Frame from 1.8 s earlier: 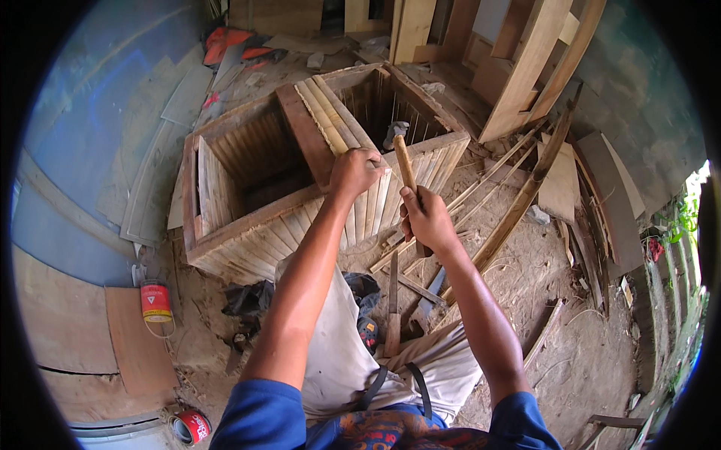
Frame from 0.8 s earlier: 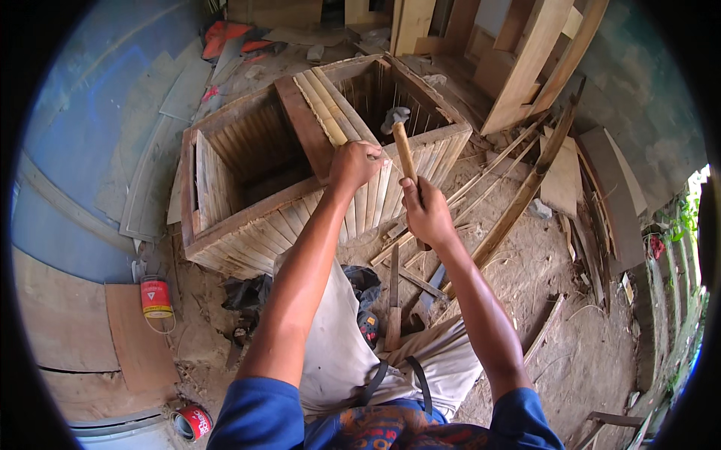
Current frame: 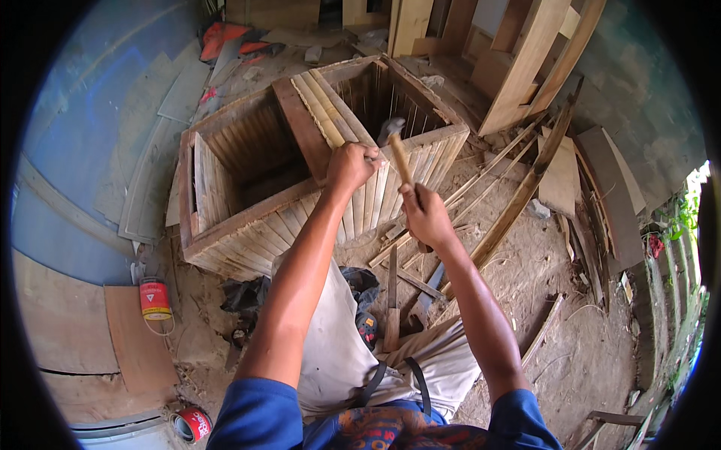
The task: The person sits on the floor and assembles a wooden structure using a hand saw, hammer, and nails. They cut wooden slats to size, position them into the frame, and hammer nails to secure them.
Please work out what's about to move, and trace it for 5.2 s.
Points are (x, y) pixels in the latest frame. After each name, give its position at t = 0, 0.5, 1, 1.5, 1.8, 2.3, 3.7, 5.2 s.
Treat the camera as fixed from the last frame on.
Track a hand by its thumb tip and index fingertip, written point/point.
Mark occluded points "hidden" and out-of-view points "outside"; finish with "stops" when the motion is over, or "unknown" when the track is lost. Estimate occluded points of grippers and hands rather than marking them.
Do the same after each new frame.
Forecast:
left hand: (383, 163)/(375, 153) (384, 164)/(375, 154) (381, 164)/(376, 151) (381, 164)/(375, 155) (381, 163)/(375, 154) (380, 155)/(376, 154) (381, 167)/(373, 147) (377, 177)/(372, 141)

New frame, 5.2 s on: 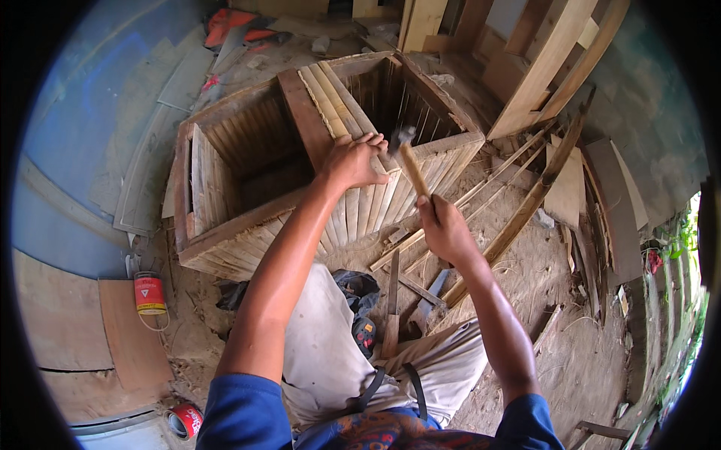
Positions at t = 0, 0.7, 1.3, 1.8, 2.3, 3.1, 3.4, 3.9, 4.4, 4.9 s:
claw hammer with wooden handle: (418, 180) (426, 171) (420, 172) (424, 166) (422, 166) (432, 173) (431, 206) (420, 176) (425, 168) (419, 175)
left hand: (386, 182)/(383, 143) (386, 183)/(390, 153) stops
right hand: (423, 194)/(427, 212) (426, 189)/(422, 199) (424, 191)/(424, 211) (426, 187)/(426, 206) (424, 187)/(426, 206) (429, 195)/(425, 214) (424, 224)/(418, 236) (419, 192)/(418, 208) (423, 190)/(424, 210) (423, 192)/(425, 212)

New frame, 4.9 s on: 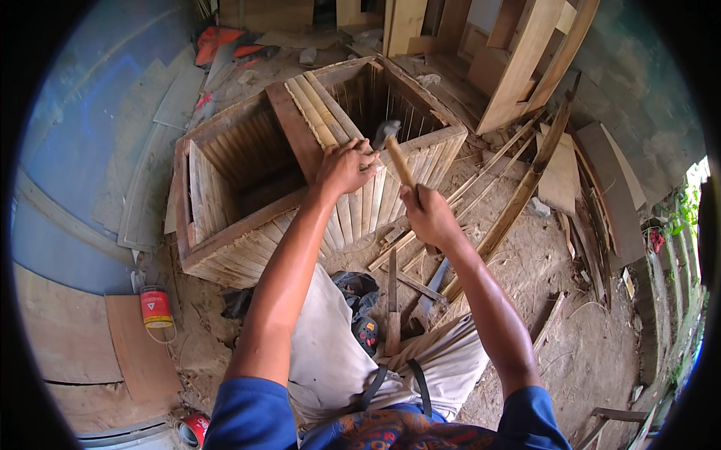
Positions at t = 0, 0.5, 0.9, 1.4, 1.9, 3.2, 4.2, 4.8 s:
claw hammer with wooden handle: (402, 171) (403, 170) (400, 171) (403, 165) (401, 172) (410, 156) (426, 142) (412, 165)
left hand: (378, 169)/(375, 154) (377, 170)/(374, 155) (377, 170)/(374, 154) (374, 168)/(373, 156) (375, 170)/(375, 154) (376, 185)/(372, 148) (376, 183)/(373, 149) (374, 181)/(361, 137)
right hand: (407, 187)/(412, 206) (406, 185)/(411, 204) (403, 185)/(409, 202) (404, 185)/(408, 202) (403, 184)/(408, 202) (414, 168)/(421, 193) (426, 165)/(428, 188) (417, 180)/(423, 193)

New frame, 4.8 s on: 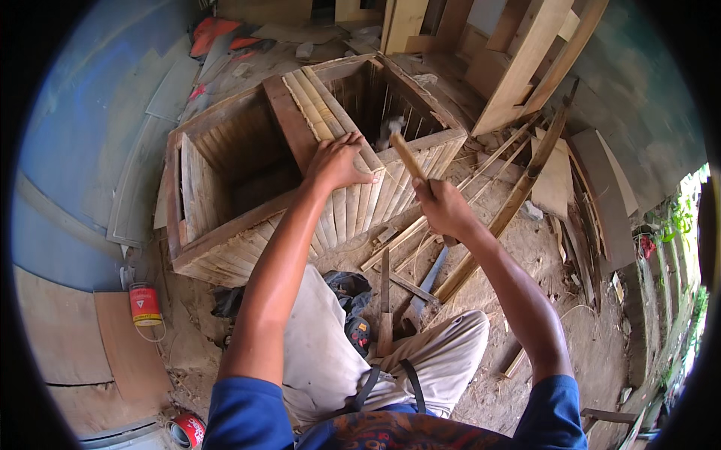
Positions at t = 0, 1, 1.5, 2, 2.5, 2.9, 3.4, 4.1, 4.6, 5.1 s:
claw hammer with wooden handle: (412, 166) (401, 286) (394, 298) (394, 298) (394, 298) (394, 298) (394, 298) (394, 298) (395, 294) (408, 288)
black plastic bag of nails: (348, 290) (346, 292) (338, 295) (335, 297) (338, 297) (339, 296) (339, 297) (348, 295) stops
small metal nail: hidden hidden hidden hidden hidden hidden hidden (378, 307) (364, 303) (361, 272)
left hand: (372, 181)/(359, 136) (351, 299)/(348, 281) (335, 314)/(336, 304) (335, 319)/(331, 310) (336, 318)/(332, 309) (336, 318)/(332, 308) (338, 316)/(333, 308) (371, 310)/(375, 305) (369, 305)/(365, 303) (366, 272)/(361, 267)
right hand: (417, 183)/(421, 196) (395, 304)/(404, 297) (356, 303)/(356, 293) (343, 301)/(345, 295) (346, 299)/(348, 299) (346, 296)/(349, 297) (350, 296)/(353, 294) (377, 309)/(382, 301) (392, 302)/(403, 301) (396, 300)/(406, 302)

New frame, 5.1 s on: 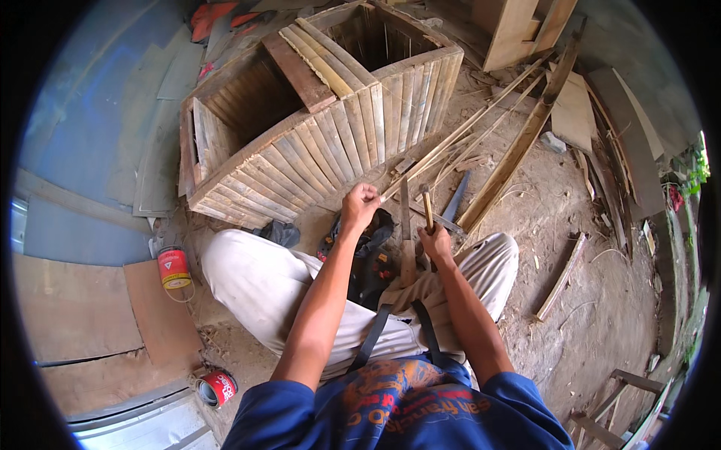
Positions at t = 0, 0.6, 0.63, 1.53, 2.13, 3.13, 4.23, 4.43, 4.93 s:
claw hammer with wooden handle: (429, 216) (435, 224) (438, 220) (351, 20) (337, 24) (341, 29) (321, 16) (318, 16) (317, 12)
long knife with wooden handle: (407, 231) (422, 212) (426, 206) (437, 180) stops
small metal nail: (376, 198) (361, 203) (359, 202) (281, 59) (292, 27) (306, 25) stops
left hand: (382, 197)/(376, 193) (365, 200)/(364, 197) (362, 200)/(361, 197) (282, 55)/(280, 57) (290, 26)/(289, 28) (308, 23)/(304, 26) (304, 28)/(303, 28) stops
right hand: (417, 230)/(429, 233) (421, 242)/(428, 241) (425, 237)/(431, 236) (344, 38)/(360, 37) (321, 40)/(339, 47) (324, 39)/(343, 53) (317, 19)/(329, 27) stops

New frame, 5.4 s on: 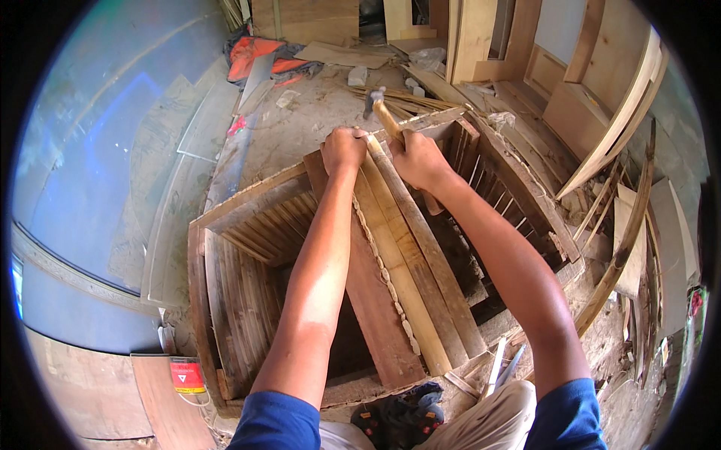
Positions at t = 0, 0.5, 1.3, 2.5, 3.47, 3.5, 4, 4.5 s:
claw hammer with wooden handle: (393, 132) (405, 146) (450, 180) (407, 161) (415, 157) (410, 149) (409, 116) (412, 133)
left hand: (365, 137)/(362, 134) (367, 141)/(362, 137) (394, 174)/(364, 156) (398, 182)/(363, 164) (397, 182)/(360, 162) stops
right hand: (392, 142)/(405, 148) (391, 171)/(414, 167) (436, 190)/(440, 188) (411, 165)/(421, 176) (413, 160)/(420, 176) (412, 153)/(417, 171) (405, 110)/(421, 132) (418, 133)/(427, 152)

